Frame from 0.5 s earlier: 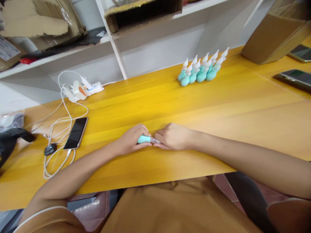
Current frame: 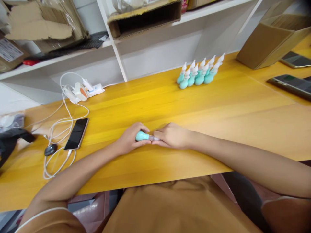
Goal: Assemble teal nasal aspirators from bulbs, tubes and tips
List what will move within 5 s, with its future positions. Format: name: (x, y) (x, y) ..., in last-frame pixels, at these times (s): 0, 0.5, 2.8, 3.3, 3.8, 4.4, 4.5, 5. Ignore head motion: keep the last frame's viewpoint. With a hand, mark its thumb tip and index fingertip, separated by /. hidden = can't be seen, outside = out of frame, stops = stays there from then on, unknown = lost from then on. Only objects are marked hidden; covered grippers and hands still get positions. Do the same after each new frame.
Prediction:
teal aspirator bulb: (142, 136) (138, 124) (144, 126) (144, 126) (142, 124) (139, 131) stops
clear aspirator tube: (152, 138) (149, 125) (154, 123) (153, 124) (151, 123) (147, 128) (147, 131) (147, 133)
white aspirator tip: (156, 138) (155, 124) (158, 122) (157, 122) (156, 122) (151, 127) (151, 130) (151, 133)
left hand: (151, 142)/(148, 133) (144, 127)/(140, 123) unknown
right hand: (152, 143)/(157, 139) (153, 128)/(161, 130) (161, 123)/(160, 121) (160, 124)/(160, 122) (158, 123)/(159, 122) (150, 130)/(156, 131) (149, 132)/(154, 133) (152, 135)/(153, 136)

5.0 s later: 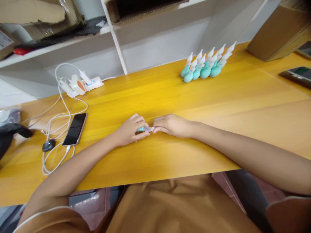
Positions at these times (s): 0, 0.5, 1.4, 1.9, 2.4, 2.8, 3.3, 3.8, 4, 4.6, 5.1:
teal aspirator bulb: (140, 129) (142, 130) (141, 130) (137, 132) (138, 132) (138, 130) (141, 127) (145, 124) (145, 124) (140, 123) (140, 123)
clear aspirator tube: (148, 129) (148, 130) (148, 130) (144, 133) (146, 133) (148, 128) (151, 128) (158, 124) (156, 123) (152, 124) (152, 124)
white aspirator tip: (153, 129) (154, 130) (154, 131) (150, 135) (152, 135) (156, 135) (156, 135) (156, 135) (156, 135) (156, 135) (161, 128)
left hand: (150, 134)/(148, 131) (146, 134)/(148, 132) (147, 135)/(148, 132) (149, 139)/(147, 135) (142, 135)/(147, 132) (145, 132)/(146, 128) (148, 133)/(145, 124) (146, 124)/(144, 120) (146, 125)/(146, 121) (140, 127)/(144, 120) (139, 128)/(145, 119)
right hand: (153, 132)/(154, 133) (154, 133)/(155, 133) (154, 134)/(156, 133) (150, 142)/(152, 136) (152, 141)/(157, 135) (149, 142)/(156, 129) (147, 130)/(154, 138) (152, 126)/(164, 128) (150, 126)/(164, 127) (167, 131)/(160, 130) (162, 131)/(162, 128)

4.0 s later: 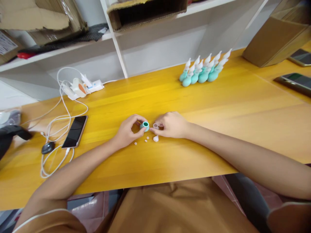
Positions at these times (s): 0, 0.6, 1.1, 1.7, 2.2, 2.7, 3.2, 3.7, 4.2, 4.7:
white aspirator tip: (156, 138) (156, 138) (161, 131) (159, 136) (152, 138) (158, 129) (161, 123) (161, 122) (164, 125) (164, 125)
left hand: (146, 127)/(146, 123) (140, 130)/(145, 122) stops
right hand: (150, 129)/(164, 130) (167, 134)/(160, 133) (162, 133)/(162, 131) (165, 132)/(161, 125) (153, 140)/(160, 134) (159, 132)/(158, 129) (162, 128)/(159, 125) (162, 125)/(161, 123) (188, 85)/(184, 74) unknown

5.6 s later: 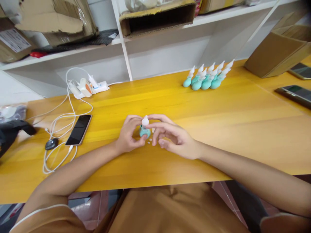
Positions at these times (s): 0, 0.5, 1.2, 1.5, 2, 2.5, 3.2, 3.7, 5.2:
teal aspirator bulb: (144, 133) (142, 139) (145, 139) (144, 143) (144, 145) (147, 146) (138, 118) (138, 119) (143, 119)
clear aspirator tube: (145, 126) (150, 138) (153, 140) (152, 146) (152, 150) (154, 149) (142, 110) (146, 114) (152, 117)
white aspirator tip: (145, 120) (158, 136) (161, 137) (157, 141) (157, 144) (163, 120) stops
left hand: (146, 134)/(147, 125) (152, 141)/(149, 135) (153, 141)/(149, 136) (155, 148)/(152, 140) (155, 153)/(152, 143) (155, 149)/(155, 141) (142, 118)/(142, 114) (144, 120)/(143, 113) (143, 119)/(142, 115)
right hand: (158, 142)/(148, 129) (154, 145)/(156, 137) (160, 142)/(162, 140) (158, 146)/(157, 143) (158, 152)/(157, 148) (162, 125)/(160, 122) (166, 119)/(159, 116) (153, 124)/(143, 114) (147, 118)/(154, 117)

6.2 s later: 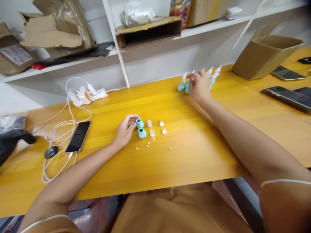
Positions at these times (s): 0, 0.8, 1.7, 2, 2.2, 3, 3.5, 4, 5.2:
teal aspirator bulb: (188, 89) (132, 132) (132, 133) (132, 133) (130, 133) (136, 139) (139, 142) (140, 133) (140, 115)
clear aspirator tube: hidden (138, 128) (146, 143) (140, 129) (138, 130) (146, 147) (146, 141) (152, 125) (150, 114)
left hand: (135, 122)/(138, 118) (146, 130)/(141, 127) (148, 146)/(144, 143) (148, 139)/(139, 131) (148, 138)/(138, 135) (142, 147)/(141, 149) (146, 146)/(142, 143) (144, 137)/(141, 122) (138, 116)/(136, 113)
right hand: (189, 76)/(185, 78) (138, 127)/(146, 122) (142, 130)/(151, 137) (142, 126)/(149, 135) (140, 134)/(151, 138) (149, 111)/(164, 113) (151, 110)/(163, 114) (135, 127)/(151, 130) (149, 117)/(148, 114)

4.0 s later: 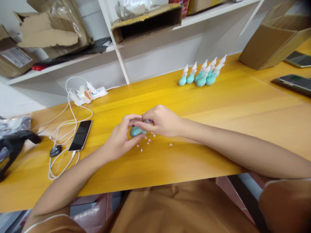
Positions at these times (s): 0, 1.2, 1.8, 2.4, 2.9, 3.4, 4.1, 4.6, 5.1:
teal aspirator bulb: (136, 131) (138, 112) stops
clear aspirator tube: (147, 123) (150, 111) stops
teal aspirator bulb with clear tube: (183, 81) (183, 81) (183, 81) (174, 82) (126, 123) (128, 130) (141, 144) (129, 123) hidden
white aspirator tip: (186, 69) (186, 69) (181, 68) (176, 67) (134, 104) (140, 115) (149, 110) (151, 105) (165, 100)
left hand: (144, 135)/(140, 120) (138, 114)/(136, 110) (132, 113)/(134, 109) (125, 103)/(124, 102) (141, 112)/(143, 111) (149, 122)/(139, 127) (145, 150)/(140, 148) (142, 129)/(140, 125) unknown
right hand: (134, 125)/(151, 128) (149, 114)/(148, 111) (184, 70)/(175, 68) (172, 66)/(170, 69) (133, 100)/(137, 101) (131, 112)/(144, 122) (138, 107)/(159, 109) (139, 103)/(162, 104) (150, 96)/(173, 97)

